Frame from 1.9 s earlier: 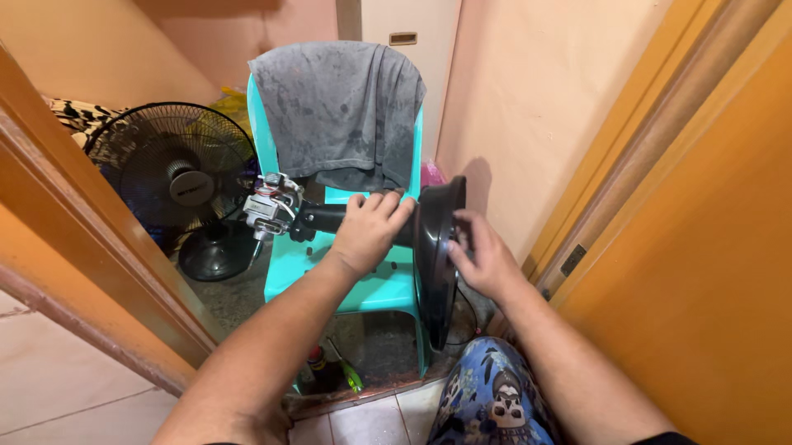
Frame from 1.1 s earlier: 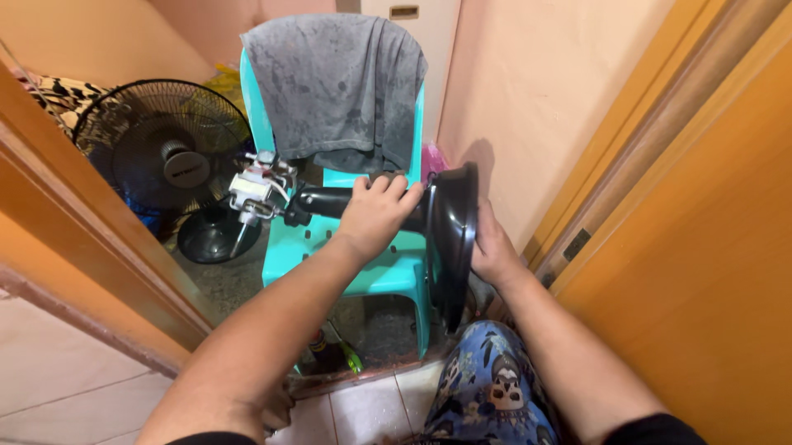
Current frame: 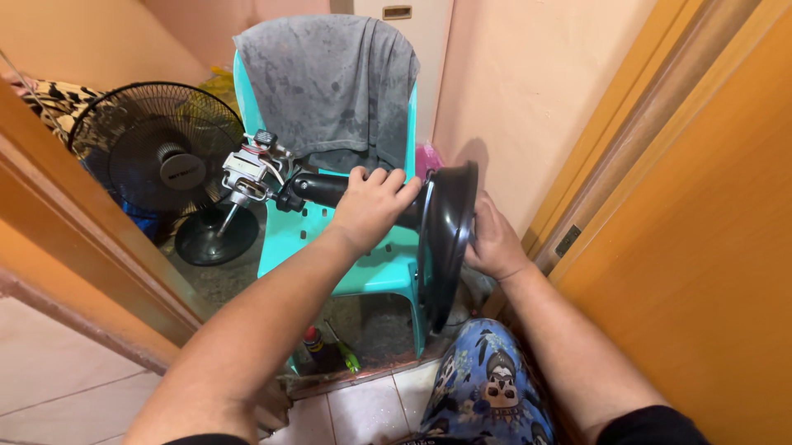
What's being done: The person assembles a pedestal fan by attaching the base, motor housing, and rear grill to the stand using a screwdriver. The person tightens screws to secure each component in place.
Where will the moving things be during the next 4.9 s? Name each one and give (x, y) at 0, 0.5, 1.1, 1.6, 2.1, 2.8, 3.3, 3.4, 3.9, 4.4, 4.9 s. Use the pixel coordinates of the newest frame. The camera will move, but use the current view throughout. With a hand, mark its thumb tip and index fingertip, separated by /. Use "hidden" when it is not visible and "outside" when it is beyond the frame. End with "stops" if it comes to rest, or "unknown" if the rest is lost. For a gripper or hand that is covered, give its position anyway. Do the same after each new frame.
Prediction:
black fan stand with motor and round base: (371, 198) (373, 196) (375, 196) (375, 196) (373, 198) (368, 194) (374, 177) (375, 172) (345, 162) (342, 162) (333, 155)
left hand: (391, 202)/(414, 179) (386, 211)/(417, 182) (393, 202)/(417, 180) (392, 201)/(414, 181) (393, 202)/(414, 182) (394, 203)/(411, 183) (400, 187)/(416, 176) (400, 184)/(411, 178) (361, 187)/(367, 177) (322, 172)/(343, 170) (339, 191)/(359, 173)
right hand: (452, 228)/(460, 195) (450, 222)/(445, 210) (449, 227)/(458, 208) (455, 208)/(445, 223) (448, 234)/(455, 208) (450, 213)/(450, 217) (442, 212)/(443, 196) (436, 212)/(436, 194) (456, 211)/(449, 198) (387, 246)/(400, 218) (369, 266)/(372, 208)

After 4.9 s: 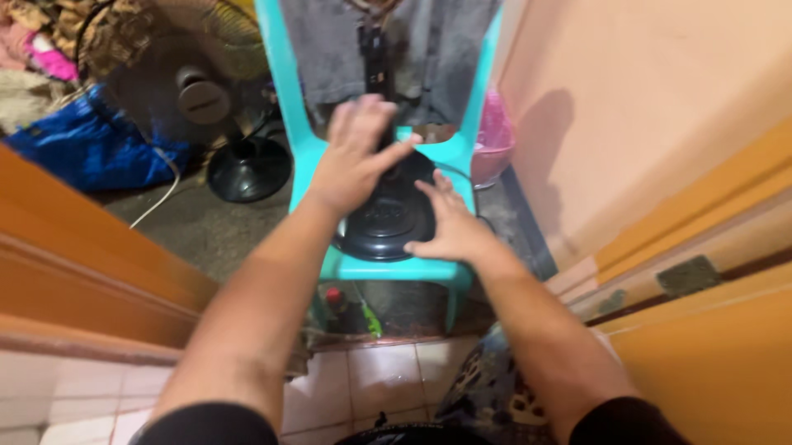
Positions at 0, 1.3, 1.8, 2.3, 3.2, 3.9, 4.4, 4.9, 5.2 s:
left hand: (383, 159)/(411, 139) (354, 231)/(314, 191) (373, 229)/(348, 186) (373, 212)/(349, 134) unknown
right hand: (411, 253)/(422, 182) (382, 239)/(394, 185) (380, 233)/(390, 191) (379, 213)/(414, 149) unknown

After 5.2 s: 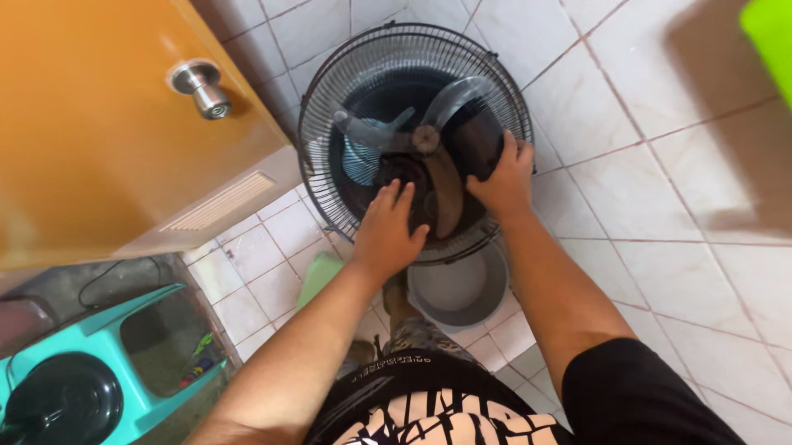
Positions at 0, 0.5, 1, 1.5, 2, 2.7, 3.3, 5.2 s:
black plastic motor housing: (475, 138) (429, 145) (366, 168) (295, 206) (155, 351) outside outside (128, 416)
left hand: (425, 228)/(409, 181) (403, 201)/(368, 154) (348, 210)/(302, 174) (283, 231)/(232, 209) (153, 355)/(154, 339) outside/(148, 423) outside (148, 409)/(128, 430)
right hand: (470, 176)/(511, 128) (432, 175)/(465, 117) (369, 190)/(402, 127) (322, 228)/(323, 152) (183, 348)/(153, 278) outside/(20, 426) outside (182, 393)/(173, 389)

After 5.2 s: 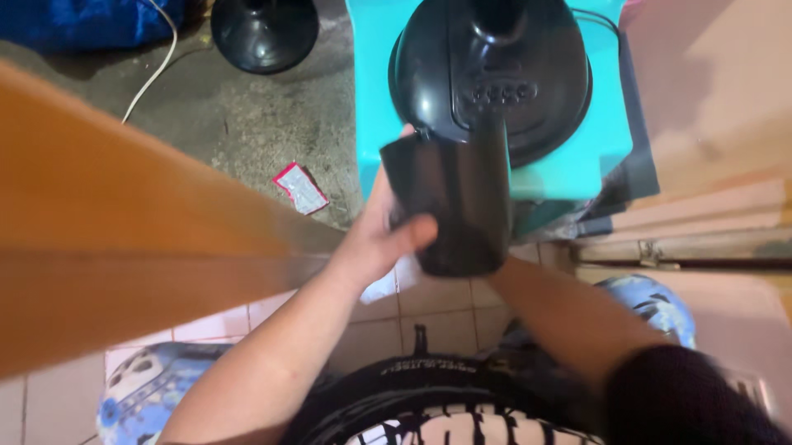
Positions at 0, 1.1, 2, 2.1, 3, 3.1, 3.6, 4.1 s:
black plastic motor housing: (452, 198) (438, 267) (458, 223) (438, 252) (420, 227) (422, 226) (429, 229) (426, 246)
green-handled screwdriver: hidden (501, 258) (527, 227) (505, 250) (453, 229) (455, 229) (462, 226) (457, 235)
left hand: (433, 231)/(405, 136) (375, 224)/(353, 200) (381, 231)/(330, 187) (384, 245)/(343, 223) (343, 190)/(336, 193) (342, 190)/(335, 193) (342, 189)/(334, 187) (345, 183)/(338, 170)
right hand: (401, 221)/(416, 202) (462, 328)/(471, 209) (477, 284)/(485, 183) (469, 312)/(463, 205) (438, 271)/(442, 215) (440, 271)/(442, 213) (443, 266)/(453, 223) (438, 285)/(443, 222)

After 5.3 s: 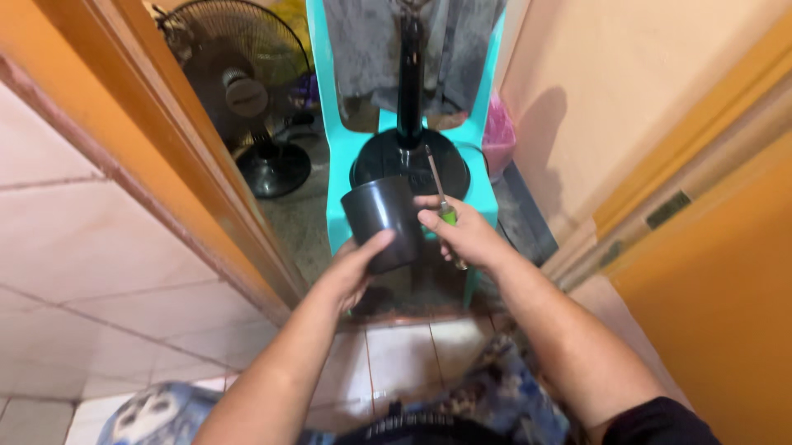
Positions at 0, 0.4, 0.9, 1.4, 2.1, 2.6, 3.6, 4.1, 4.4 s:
black fan stand with motor and round base: (410, 111) (416, 99) (426, 110) (441, 116) (436, 109) (428, 120) stops
black plastic motor housing: (384, 224) (357, 183) (345, 175) (356, 143) (363, 120) (367, 149) (525, 306) (476, 261) (525, 113)
green-handled screwdriver: (445, 213) (437, 108) (445, 120) (458, 134) (448, 146) (457, 193) (497, 268) (519, 310) (597, 184)
left hand: (393, 238)/(392, 222) (341, 202)/(367, 194) (324, 190)/(356, 183) (355, 153)/(359, 142) (357, 128)/(372, 126) (363, 150)/(377, 154) (474, 326)/(469, 233) (399, 220)/(412, 219) (427, 152)/(430, 127)
right hand: (427, 212)/(420, 204) (416, 118)/(430, 93) (407, 122)/(434, 105) (426, 134)/(456, 118) (416, 143)/(449, 135) (424, 186)/(456, 153) (530, 273)/(494, 263) (541, 273)/(513, 240) (516, 174)/(612, 130)

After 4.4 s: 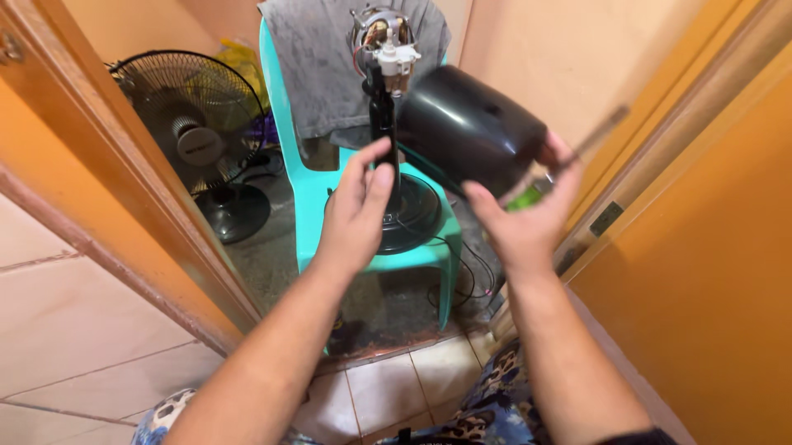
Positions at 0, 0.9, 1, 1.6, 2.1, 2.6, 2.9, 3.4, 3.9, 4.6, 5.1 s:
black plastic motor housing: (470, 132) (397, 32) (398, 31) (406, 25) (399, 35) (402, 37) (401, 36) (392, 40) (384, 39) (386, 43) (392, 41)
green-handled screwdriver: (540, 189) (448, 63) (445, 66) (462, 44) (465, 44) (472, 53) (472, 56) (469, 71) (453, 80) (455, 91) (459, 92)
left hand: (387, 174)/(388, 151) (352, 44)/(379, 59) (360, 43)/(378, 54) (375, 41)/(354, 58) (376, 49)/(353, 60) (399, 70)/(354, 60) (405, 66)/(355, 56) (405, 85)/(342, 57) (397, 77)/(342, 50) (401, 86)/(338, 52) (406, 89)/(344, 53)
right hand: (469, 187)/(546, 141) (372, 70)/(465, 20) (372, 69)/(462, 20) (394, 47)/(464, 4) (421, 44)/(443, 3) (437, 48)/(447, 22) (438, 48)/(446, 18) (432, 67)/(441, 29) (426, 76)/(434, 43) (424, 84)/(436, 48) (430, 82)/(441, 49)

